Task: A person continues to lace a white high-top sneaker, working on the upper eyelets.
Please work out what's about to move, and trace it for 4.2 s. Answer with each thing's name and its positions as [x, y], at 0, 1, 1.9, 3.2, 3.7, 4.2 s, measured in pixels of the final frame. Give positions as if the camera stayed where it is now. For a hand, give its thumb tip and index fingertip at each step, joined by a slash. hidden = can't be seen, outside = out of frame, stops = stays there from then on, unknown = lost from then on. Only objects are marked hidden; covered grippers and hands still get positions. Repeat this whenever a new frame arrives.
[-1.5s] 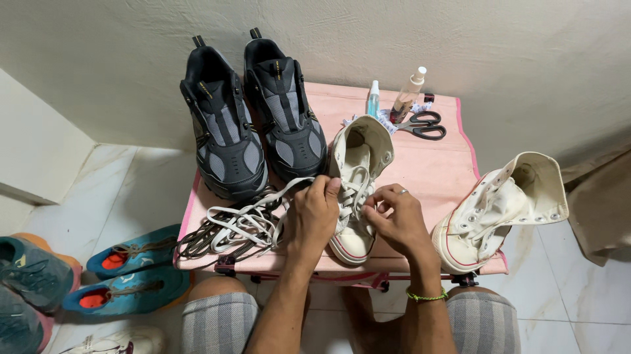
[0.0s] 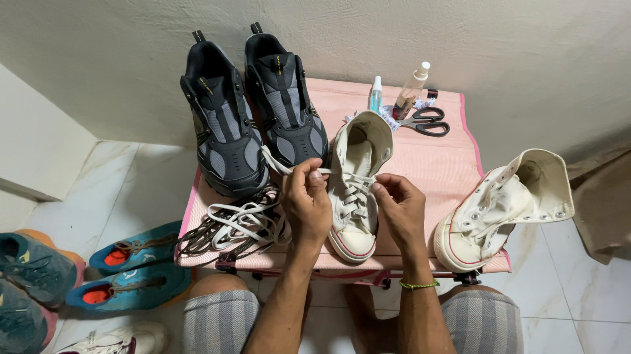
left hand: [313, 173]/[317, 163] [336, 180]/[340, 176] [340, 171]/[336, 182] [321, 165]/[328, 163] [341, 179]/[336, 175] [340, 194]/[335, 199]
right hand: [374, 184]/[378, 177] [378, 183]/[372, 176] [367, 178]/[369, 177] [374, 181]/[371, 178] [374, 189]/[379, 182] [367, 196]/[368, 191]

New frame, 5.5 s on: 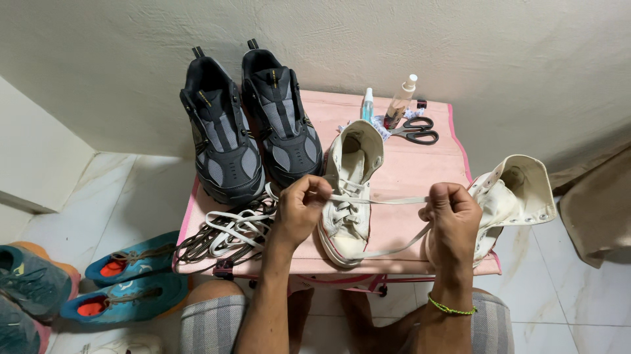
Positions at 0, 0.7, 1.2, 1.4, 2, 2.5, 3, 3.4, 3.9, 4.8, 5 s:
white shoelace: [357, 201] [361, 192] [353, 191] [353, 192] [353, 200] [364, 199] [354, 196] [355, 192] [356, 191] [360, 188] [368, 185]
left hand: [333, 192]/[332, 193] [378, 222]/[375, 187] [312, 183]/[322, 190] [302, 177]/[303, 181] [346, 192]/[354, 194] [365, 198]/[366, 196] [338, 193]/[350, 190] [356, 200]/[360, 187] [369, 195]/[367, 183] [360, 179]/[364, 175] [365, 181]/[367, 177]
right hand: [438, 181]/[432, 196] [375, 195]/[370, 191] [404, 188]/[388, 189] [398, 199]/[402, 187] [373, 203]/[371, 200] [380, 186]/[374, 189] [370, 189]/[368, 182] [367, 192]/[365, 188] [371, 190]/[373, 179] [380, 174]/[378, 170] [380, 176]/[378, 170]

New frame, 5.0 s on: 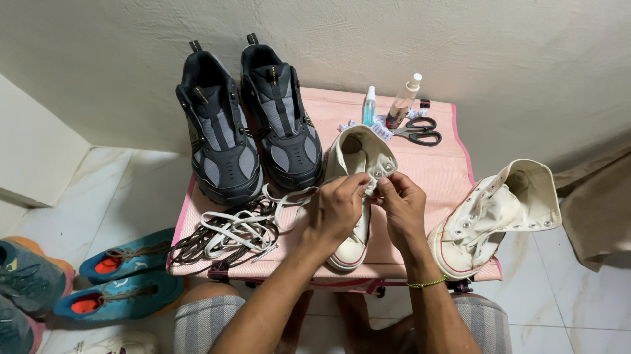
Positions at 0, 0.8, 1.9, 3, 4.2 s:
left hand: [365, 184]/[367, 180] [364, 186]/[366, 184] [358, 186]/[362, 182] [362, 187]/[373, 178] [341, 184]/[350, 169]
right hand: [381, 178]/[379, 172] [371, 189]/[372, 182] [388, 175]/[397, 168] [379, 189]/[378, 172] [417, 188]/[416, 174]

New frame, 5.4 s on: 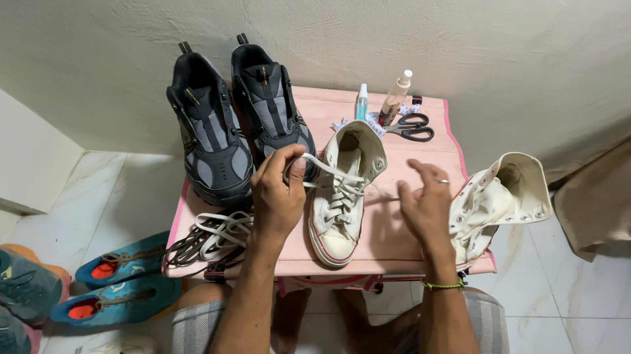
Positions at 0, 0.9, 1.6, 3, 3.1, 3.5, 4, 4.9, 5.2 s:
left hand: [298, 156]/[304, 148] [321, 170]/[326, 162] [329, 176]/[336, 171] [338, 185]/[343, 178] [340, 184]/[343, 177] [342, 182]/[341, 177] [295, 164]/[297, 149] [309, 169]/[321, 171] [322, 167]/[322, 172]
right hand: [403, 184]/[411, 160] [375, 179]/[373, 179] [398, 174]/[407, 166] [358, 186]/[371, 167] [367, 184]/[370, 172] [374, 178]/[372, 165] [395, 171]/[396, 166] [400, 176]/[389, 192] [379, 193]/[382, 185]

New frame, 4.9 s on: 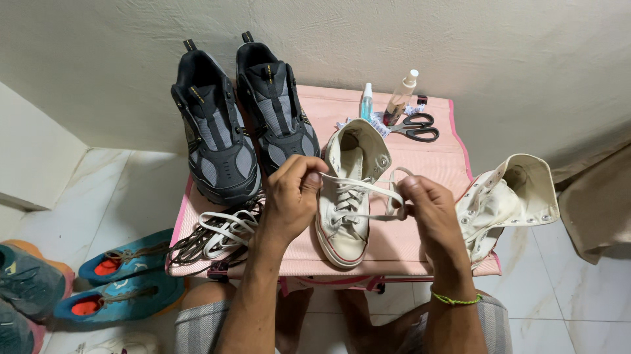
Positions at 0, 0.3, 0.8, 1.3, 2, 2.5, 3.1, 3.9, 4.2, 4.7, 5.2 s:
white shoelace: [356, 193] [351, 197] [350, 195] [357, 184] [357, 181] [368, 195] [366, 193] [365, 184] [372, 180] [374, 180] [378, 186]
left hand: [314, 169]/[325, 171] [327, 167]/[327, 172] [339, 178]/[332, 169] [311, 161]/[317, 164] [333, 170]/[328, 157] [371, 198]/[372, 193] [369, 195]/[374, 187] [364, 178]/[362, 174] [361, 173]/[364, 172] [365, 174]/[367, 177] [372, 178]/[376, 169]
right hand: [406, 177]/[394, 193] [384, 194]/[387, 185] [356, 206]/[356, 220] [430, 168]/[424, 186] [397, 183]/[398, 174] [375, 200]/[376, 189] [369, 194]/[371, 192] [380, 175]/[388, 166] [384, 173]/[384, 163] [382, 173]/[381, 164] [396, 172]/[399, 164]

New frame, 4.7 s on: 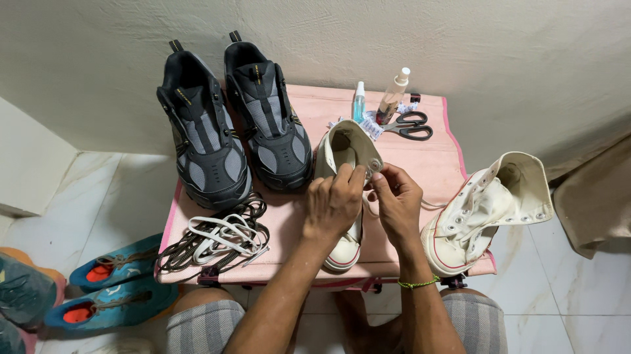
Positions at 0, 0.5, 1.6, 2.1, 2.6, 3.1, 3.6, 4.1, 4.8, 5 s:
white shoelace: [367, 181] [371, 187] [345, 186] [346, 184] [345, 187] [345, 187] [345, 190] [347, 190] [359, 189] [362, 189]
left hand: [357, 175]/[359, 178] [364, 179]/[368, 169] [319, 174]/[317, 165] [320, 173]/[320, 164] [327, 174]/[330, 168] [333, 185]/[330, 171] [326, 176]/[336, 166] [335, 177]/[339, 170] [362, 201]/[367, 189] [358, 197]/[367, 187]
right hand: [375, 174]/[374, 164] [389, 172]/[392, 164] [378, 176]/[378, 159] [406, 172]/[408, 165] [375, 175]/[374, 173] [392, 172]/[394, 166] [370, 177]/[373, 155] [363, 191]/[382, 151] [369, 196]/[372, 185] [364, 204]/[372, 189]

